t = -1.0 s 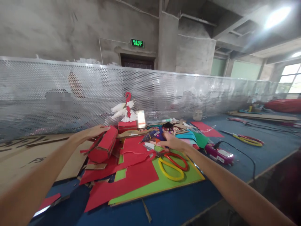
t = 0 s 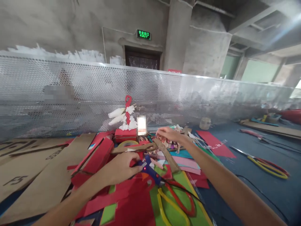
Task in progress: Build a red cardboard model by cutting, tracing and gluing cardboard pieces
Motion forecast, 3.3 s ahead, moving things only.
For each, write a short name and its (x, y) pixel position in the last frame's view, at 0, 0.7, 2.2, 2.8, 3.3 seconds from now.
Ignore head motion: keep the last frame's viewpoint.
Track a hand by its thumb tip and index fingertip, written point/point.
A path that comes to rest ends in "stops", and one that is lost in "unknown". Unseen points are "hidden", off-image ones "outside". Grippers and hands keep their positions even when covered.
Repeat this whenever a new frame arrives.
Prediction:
blue hot glue gun: (148, 168) (145, 166) (139, 168) (140, 170) hidden
long clear glue stick: hidden (159, 133) (151, 150) (150, 154) (149, 156)
left hand: (143, 166)/(139, 166) (141, 173)/(141, 169) (133, 168)/(132, 167) (132, 168)/(132, 167) unknown
right hand: (157, 133)/(156, 138) (156, 130)/(155, 131) (156, 148)/(155, 150) (156, 151)/(154, 152) (151, 155)/(148, 154)

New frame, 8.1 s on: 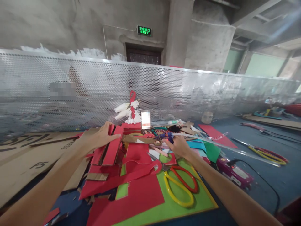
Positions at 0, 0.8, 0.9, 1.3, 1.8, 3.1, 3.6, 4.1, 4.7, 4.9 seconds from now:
red cardboard box model: (108, 148) (107, 148) (106, 148) (107, 148) (103, 149) hidden (97, 154) (98, 159) stops
blue hot glue gun: (167, 137) (164, 138) (162, 137) (144, 135) (162, 131) (171, 143) (171, 143) (171, 143) hidden hidden
long clear glue stick: (209, 142) (205, 140) (204, 138) (183, 134) (201, 130) (205, 146) (205, 146) hidden hidden hidden
red paper cutout with looped end: (136, 174) (136, 174) (136, 174) (136, 174) (136, 174) (132, 176) (125, 184) (136, 138) (134, 143) (135, 143)
right hand: (163, 139)/(166, 142) (159, 140)/(164, 143) (156, 141)/(161, 144) (140, 138)/(146, 140) (156, 133)/(159, 142) (150, 168)/(151, 163) (132, 186)/(131, 182) (135, 138)/(134, 136) (133, 139)/(131, 139) (134, 140)/(133, 139)

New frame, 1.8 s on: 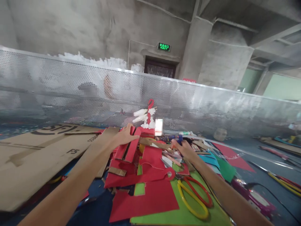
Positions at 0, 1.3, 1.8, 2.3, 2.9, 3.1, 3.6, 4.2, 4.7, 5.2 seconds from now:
red cardboard box model: (127, 146) hidden (120, 150) (121, 154) stops
blue hot glue gun: (178, 139) (186, 152) stops
long clear glue stick: (220, 144) (223, 160) (223, 160) hidden hidden hidden hidden hidden hidden hidden
red paper cutout with looped end: (150, 176) (147, 177) (139, 183) (152, 142) (150, 146) (150, 147) (149, 149) (148, 152) stops
right hand: (172, 140)/(174, 149) (166, 172)/(166, 167) (149, 185)/(148, 181) (154, 142)/(152, 140) (152, 142)/(150, 141) (153, 143)/(151, 142) (151, 146)/(148, 145) (152, 151)/(149, 149) (152, 152)/(150, 150) (152, 155)/(150, 151)

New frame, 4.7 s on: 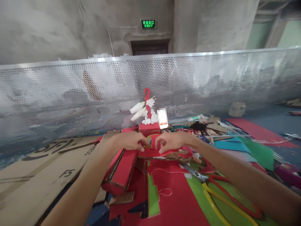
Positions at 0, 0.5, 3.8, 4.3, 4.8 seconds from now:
red paper cutout with looped end: (157, 153) (157, 154) (156, 160) (156, 158) (156, 157)
brown cardboard cutout with looped end: (165, 157) (165, 157) (162, 164) (162, 162) hidden
left hand: (144, 150)/(149, 149) (142, 153)/(143, 152) (133, 158)/(136, 155) (142, 158)/(139, 157) (140, 159)/(139, 155)
right hand: (160, 154)/(158, 151) (161, 157)/(158, 152) (157, 166)/(154, 161) (156, 158)/(156, 159) (163, 159)/(158, 154)

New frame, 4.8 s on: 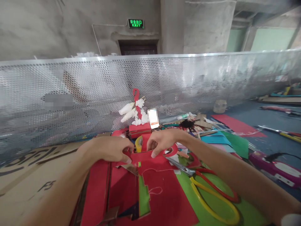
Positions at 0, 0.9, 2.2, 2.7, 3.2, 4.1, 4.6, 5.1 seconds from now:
red paper cutout with looped end: (146, 158) (146, 152) (141, 140) (145, 137) (146, 132) (143, 137) stops
right hand: (152, 159)/(148, 155) (148, 154)/(150, 152) (151, 133)/(152, 135) (153, 132)/(152, 133) (153, 135)/(148, 130) (151, 139)/(146, 133) (150, 142)/(145, 134) (147, 145)/(142, 138)

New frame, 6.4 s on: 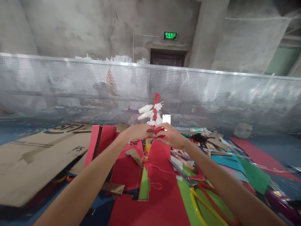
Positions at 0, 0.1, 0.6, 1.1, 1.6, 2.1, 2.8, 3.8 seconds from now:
red paper cutout with looped end: (155, 132) (155, 132) (155, 132) (157, 131) (156, 135) (155, 150) (155, 154) (155, 154)
left hand: (156, 135)/(149, 137) (156, 135)/(150, 137) (156, 135)/(150, 136) (156, 134)/(150, 137) (162, 133)/(156, 138) (162, 145)/(159, 147) (174, 132)/(170, 136) (151, 144)/(154, 145)
right hand: (157, 139)/(155, 139) (157, 139)/(155, 139) (159, 139)/(156, 139) (162, 130)/(161, 128) (171, 118)/(166, 120) (191, 108)/(175, 108) (195, 107)/(176, 109) (172, 110)/(168, 117)

